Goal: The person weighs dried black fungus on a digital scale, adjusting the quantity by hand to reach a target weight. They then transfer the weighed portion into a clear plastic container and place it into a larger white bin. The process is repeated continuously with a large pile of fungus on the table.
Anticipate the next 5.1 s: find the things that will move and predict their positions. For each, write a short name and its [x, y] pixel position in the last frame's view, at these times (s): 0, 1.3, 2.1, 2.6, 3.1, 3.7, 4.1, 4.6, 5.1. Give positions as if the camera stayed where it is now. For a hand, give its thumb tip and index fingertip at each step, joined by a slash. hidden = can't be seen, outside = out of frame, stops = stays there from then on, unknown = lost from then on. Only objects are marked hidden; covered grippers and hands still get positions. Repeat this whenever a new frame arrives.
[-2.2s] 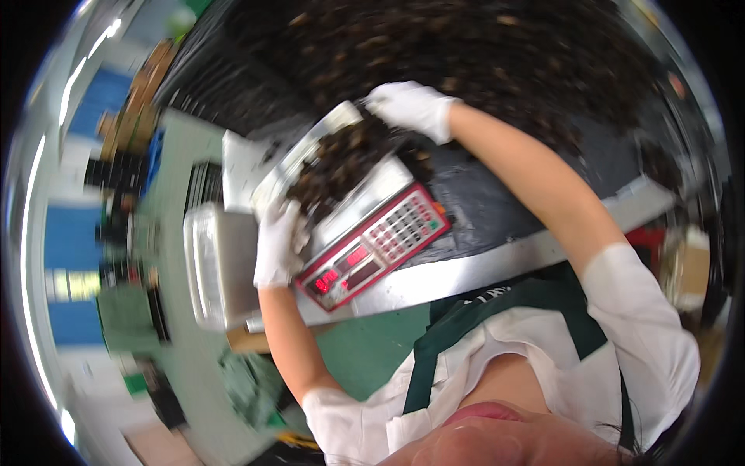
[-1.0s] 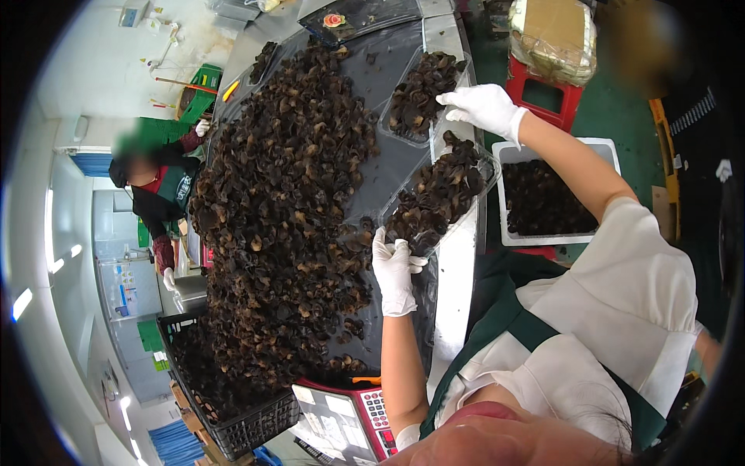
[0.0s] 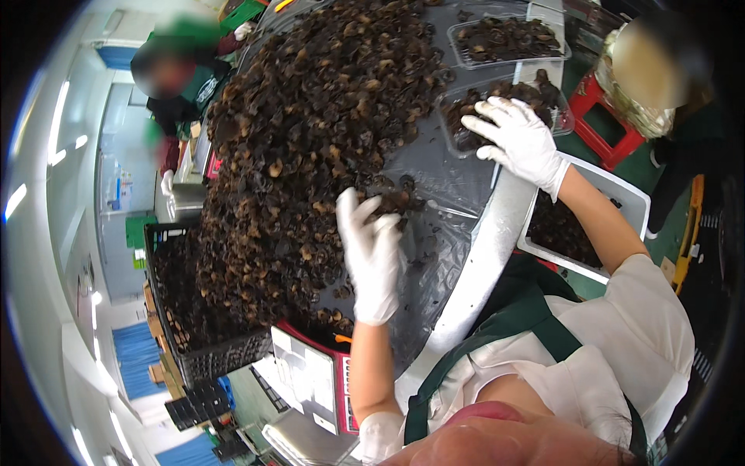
clear plastic tray of fungus: [503, 114] [493, 94] stops
handful of black fungus: hidden hidden hidden [317, 240] [277, 278] [306, 377] [295, 367] stops
left hand: [389, 223]/[348, 194] [294, 450]/[296, 448] [332, 382]/[318, 376] [310, 404]/[297, 400] [321, 393]/[295, 388] [331, 380]/[279, 386] [319, 381]/[269, 384] [288, 369]/[275, 364] [279, 382]/[273, 383]
right hand: [482, 154]/[468, 118] [386, 194]/[384, 177] [334, 279]/[297, 272] [300, 254]/[310, 245] [259, 284]/[254, 287] [320, 379]/[296, 387] [306, 347]/[275, 348] [277, 325]/[265, 323] [294, 360]/[280, 352]

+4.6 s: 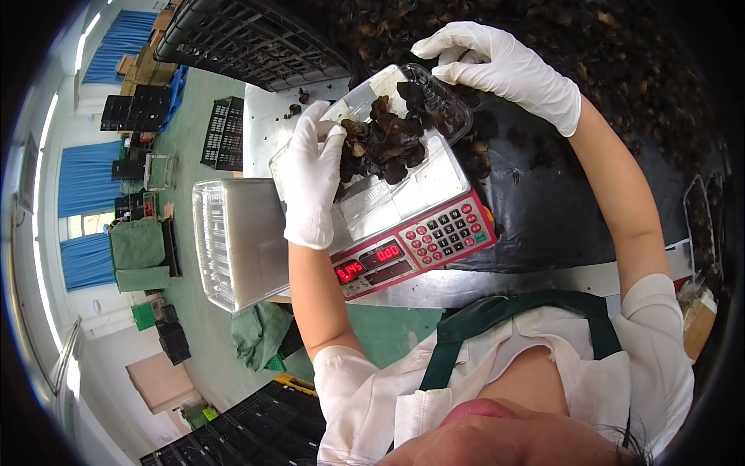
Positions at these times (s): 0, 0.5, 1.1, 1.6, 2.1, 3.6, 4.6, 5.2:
small clump of black fungus: hidden hidden hidden hidden hidden [585, 164] [539, 157] [555, 169]
left hand: [343, 133]/[327, 109] [340, 138]/[331, 131] [530, 267]/[540, 253] [539, 253]/[551, 243] [535, 252]/[549, 246] [580, 192]/[595, 172] [570, 172]/[581, 160] [544, 149]/[557, 140]
right hand: [439, 75]/[420, 55] [442, 139]/[427, 108] [638, 288]/[635, 285] [554, 160]/[552, 113] [615, 188]/[636, 145] [636, 234]/[650, 202] [599, 222]/[605, 219] [600, 132]/[604, 118]

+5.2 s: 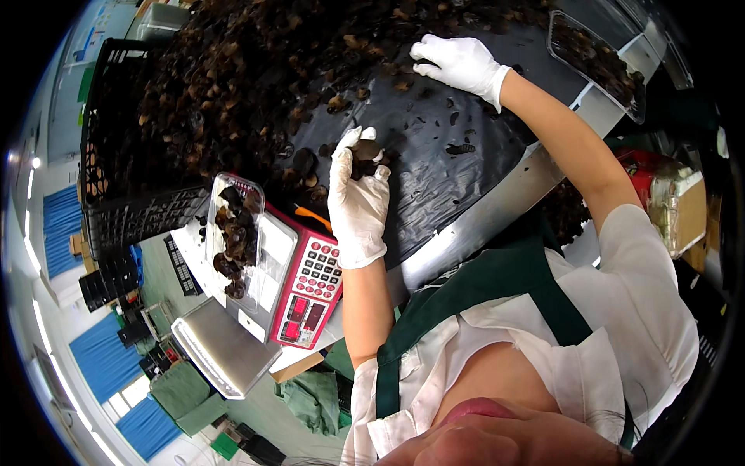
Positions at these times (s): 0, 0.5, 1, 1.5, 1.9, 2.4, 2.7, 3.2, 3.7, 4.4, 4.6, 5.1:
small clump of black fungus: [367, 157] [336, 222] [229, 271] hidden hidden hidden hidden hidden hidden hidden hidden hidden
handful of black fungus: hidden hidden hidden hidden hidden hidden [357, 169] [392, 128] [396, 124] hidden hidden hidden
left hand: [339, 153]/[353, 131] [326, 214]/[318, 196] [243, 268]/[209, 262] [237, 279]/[200, 275] [386, 267]/[373, 250] [438, 241]/[435, 215] [438, 242]/[435, 215] [434, 237]/[432, 213] [433, 232]/[434, 212] [448, 229]/[448, 212] stops
right hand: [418, 71]/[414, 53] [372, 76]/[376, 65] [235, 268]/[226, 244] [289, 130]/[267, 109] [326, 199]/[308, 187] [350, 120]/[344, 111] [352, 183]/[344, 172] [377, 96]/[345, 122] [376, 101]/[352, 112] [310, 116]/[303, 100] [311, 130]/[304, 117] [268, 160]/[254, 138]

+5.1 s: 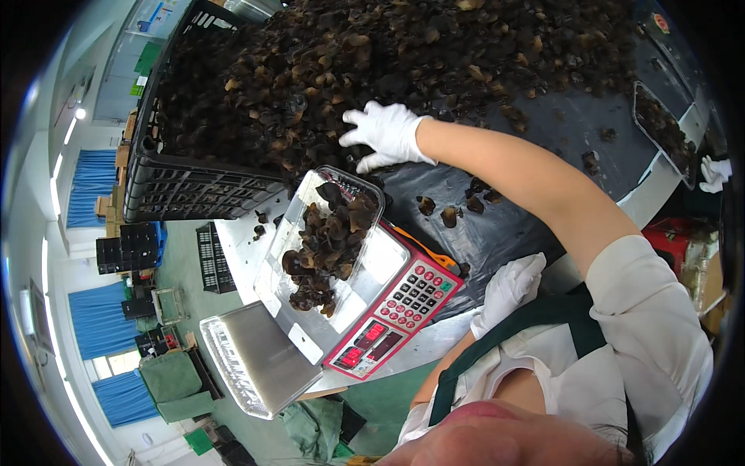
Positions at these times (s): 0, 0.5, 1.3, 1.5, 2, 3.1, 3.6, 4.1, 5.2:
clear plastic tray of fungus: [329, 240] [329, 240] [329, 240] [329, 240] [328, 248] [329, 239] [339, 227] [609, 161] [680, 128]
handful of black fungus: hidden [428, 117] [314, 291] [314, 294] [311, 276] hidden hidden hidden hidden
left hand: [534, 276]/[541, 258] [536, 271]/[544, 257] [310, 310]/[265, 307] [340, 288]/[269, 275] [313, 298]/[258, 290] [272, 302]/[257, 289] [309, 290]/[291, 263] [560, 186]/[532, 147] [242, 345]/[231, 343]
right hand: [363, 168]/[349, 142] [394, 96]/[392, 109] [315, 305]/[300, 293] [327, 293]/[293, 293] [312, 205]/[307, 205] [346, 136]/[348, 139] [362, 161]/[375, 167] [652, 138]/[642, 130] [672, 162]/[669, 152]

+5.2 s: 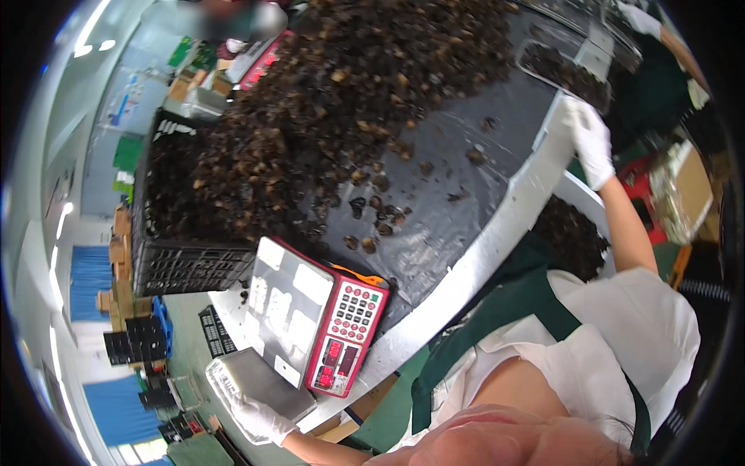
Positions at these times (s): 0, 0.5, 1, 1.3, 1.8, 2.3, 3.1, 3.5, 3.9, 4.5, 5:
handful of black fungus: hidden hidden hidden hidden hidden hidden hidden hidden hidden [382, 117] [336, 156]
left hand: [245, 398]/[236, 397] [227, 404]/[228, 402] [300, 346]/[282, 334] [414, 253]/[369, 232] [387, 183]/[366, 176] [439, 228]/[419, 197] [465, 236]/[450, 197] [467, 245]/[459, 211] [467, 245]/[459, 211] [282, 352]/[259, 348] [290, 340]/[264, 332]
right hand: [569, 109]/[565, 102] [494, 123]/[495, 111] [436, 166]/[436, 158] [421, 172]/[422, 168] [359, 154]/[338, 134] [413, 141]/[382, 122] [366, 176]/[361, 167] [420, 142]/[399, 117] [404, 151]/[371, 125] [358, 110]/[362, 116] [303, 138]/[303, 151]

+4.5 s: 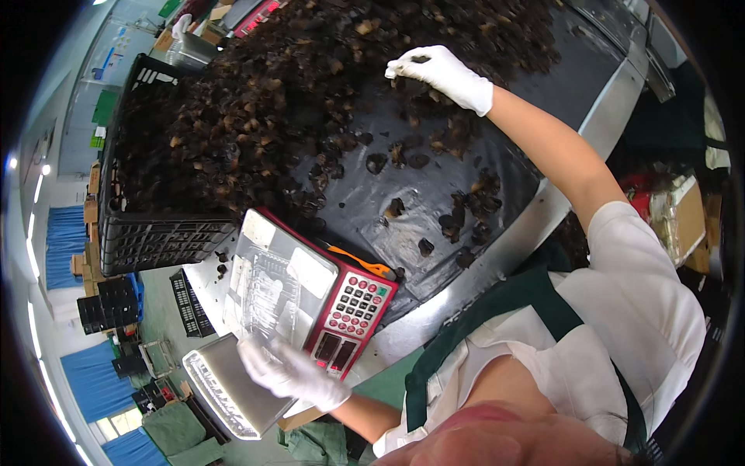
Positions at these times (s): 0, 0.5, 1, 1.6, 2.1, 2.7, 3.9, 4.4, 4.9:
clear plastic tray of fungus: [268, 297] [281, 284] [266, 304] [266, 304] [261, 290] [266, 276] stops
handful of black fungus: [413, 82] [359, 117] [272, 228] [267, 254] [276, 292] [269, 288] stops
piece of black fungus: hidden hidden hidden [262, 322] [268, 332] [322, 319] [257, 230] [433, 251] [466, 264]
left hand: [273, 341]/[248, 337] [280, 326]/[250, 315] [284, 286]/[249, 280] [267, 332]/[263, 331] [275, 341]/[268, 337] [332, 329]/[325, 330] [260, 252]/[265, 252] [424, 249]/[427, 235] [464, 266]/[465, 257]
right hand: [391, 69]/[391, 77] [326, 89]/[319, 105] [227, 211]/[240, 232] [224, 258]/[249, 269] [272, 316]/[258, 293] [299, 309]/[296, 300] [414, 244]/[409, 254] [439, 245]/[431, 249] [545, 216]/[536, 233]

